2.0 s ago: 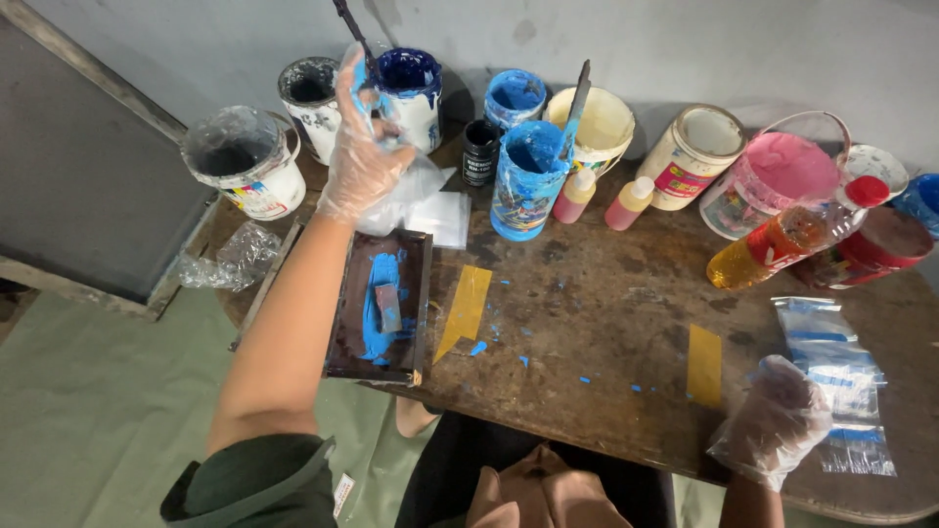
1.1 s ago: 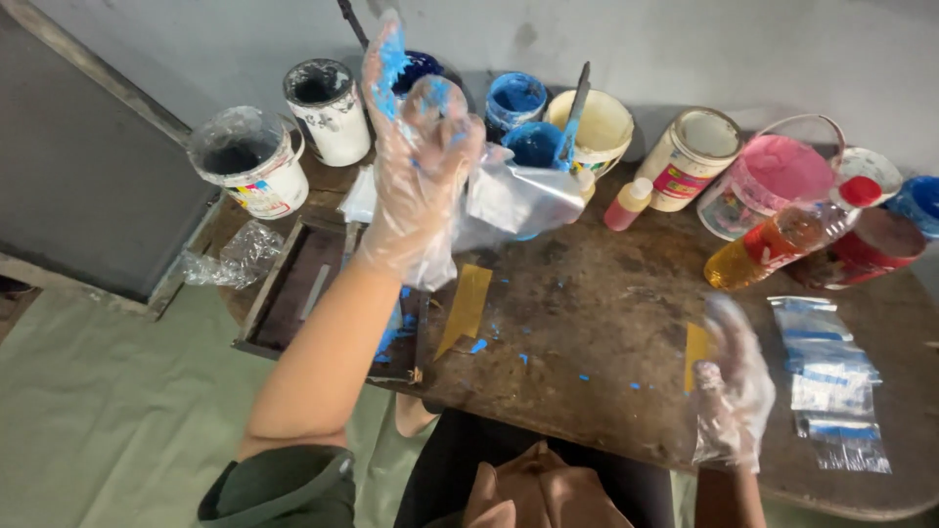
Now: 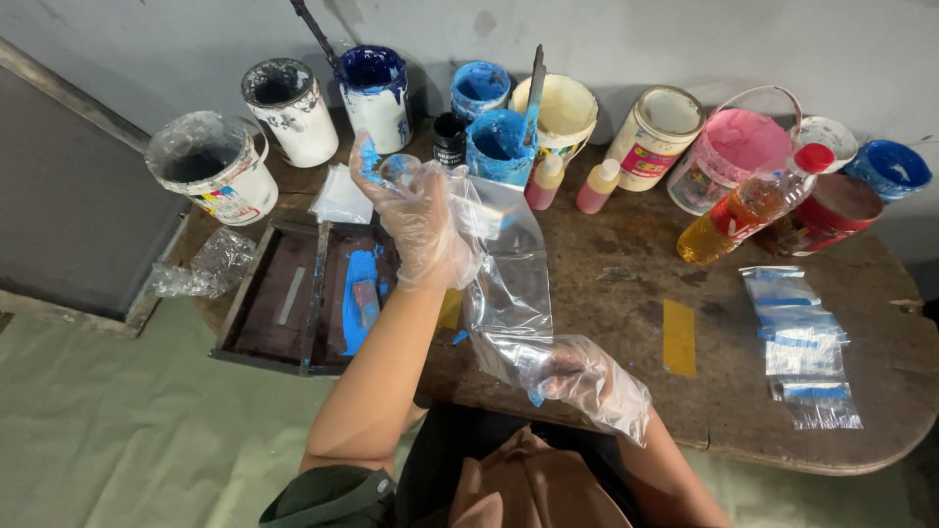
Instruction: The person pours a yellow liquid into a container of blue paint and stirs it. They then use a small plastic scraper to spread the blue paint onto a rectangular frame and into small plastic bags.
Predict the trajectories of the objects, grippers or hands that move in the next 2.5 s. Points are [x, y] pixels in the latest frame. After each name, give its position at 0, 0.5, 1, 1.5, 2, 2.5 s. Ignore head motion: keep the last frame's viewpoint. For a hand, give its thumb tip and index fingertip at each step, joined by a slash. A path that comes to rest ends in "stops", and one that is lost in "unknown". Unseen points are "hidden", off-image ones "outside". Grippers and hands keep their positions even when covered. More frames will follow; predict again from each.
clear plastic bag strip: [506, 276] [536, 300] [555, 325] [566, 330] [543, 312] [503, 255]
left hand: [446, 166]/[373, 132] [504, 219]/[479, 161] [565, 367]/[553, 329] [560, 348]/[553, 317] [477, 264]/[455, 233] [330, 160]/[308, 133]
right hand: [545, 389]/[534, 378] [548, 329]/[540, 311] [588, 334]/[586, 340] [563, 350]/[553, 337] [617, 346]/[608, 324] [694, 360]/[643, 302]

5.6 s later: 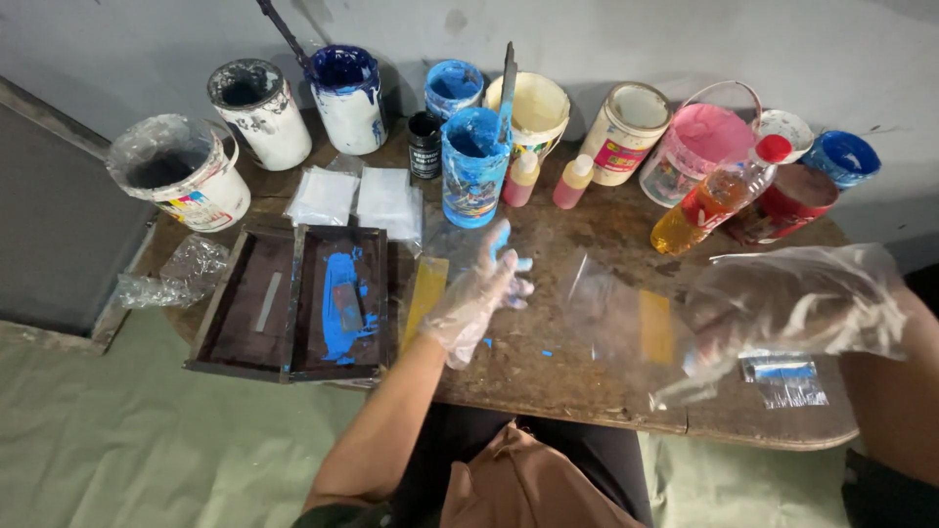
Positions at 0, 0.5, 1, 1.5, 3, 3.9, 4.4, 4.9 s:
clear plastic bag strip: [624, 326] [633, 379] [544, 333] [536, 314] stops
left hand: [516, 256]/[504, 223] [512, 337]/[538, 283] [460, 303]/[444, 243] [450, 285]/[447, 233] [420, 294]/[444, 248] [405, 240]/[407, 234] [421, 239]/[411, 235] [397, 219]/[401, 218]
right hand: [830, 311]/[862, 301] [727, 341]/[747, 341] [645, 328]/[651, 332] [605, 310]/[619, 303] [688, 277]/[657, 284] [646, 312]/[658, 314] [697, 300]/[681, 301] [719, 301]/[692, 303]

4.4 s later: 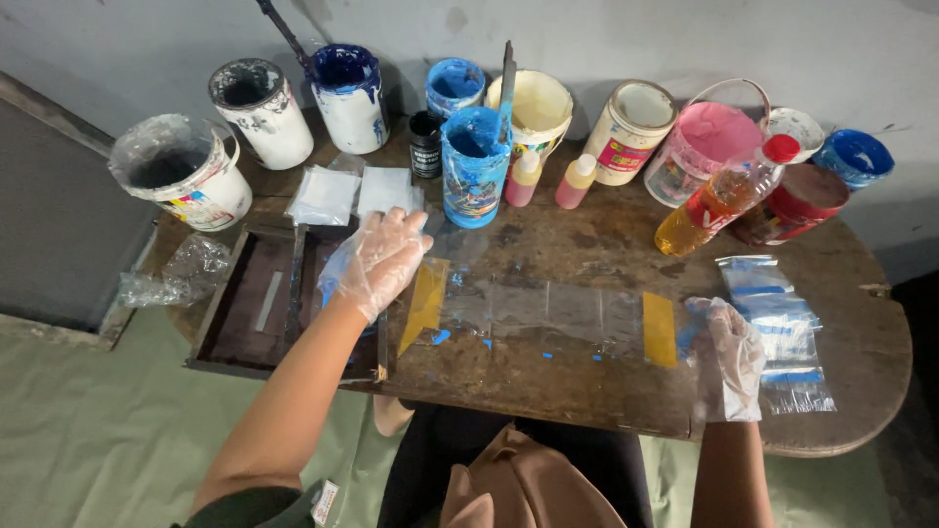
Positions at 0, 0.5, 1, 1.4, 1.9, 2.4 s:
left hand: [425, 242]/[415, 238] [401, 221]/[405, 221] [345, 204]/[370, 154] [306, 218]/[296, 199] [305, 295]/[289, 274] [294, 289]/[274, 271]
right hand: [705, 306]/[689, 307] [729, 308]/[700, 309] [711, 307]/[694, 306] [680, 301]/[663, 302] [595, 298]/[587, 310] [622, 278]/[609, 282]

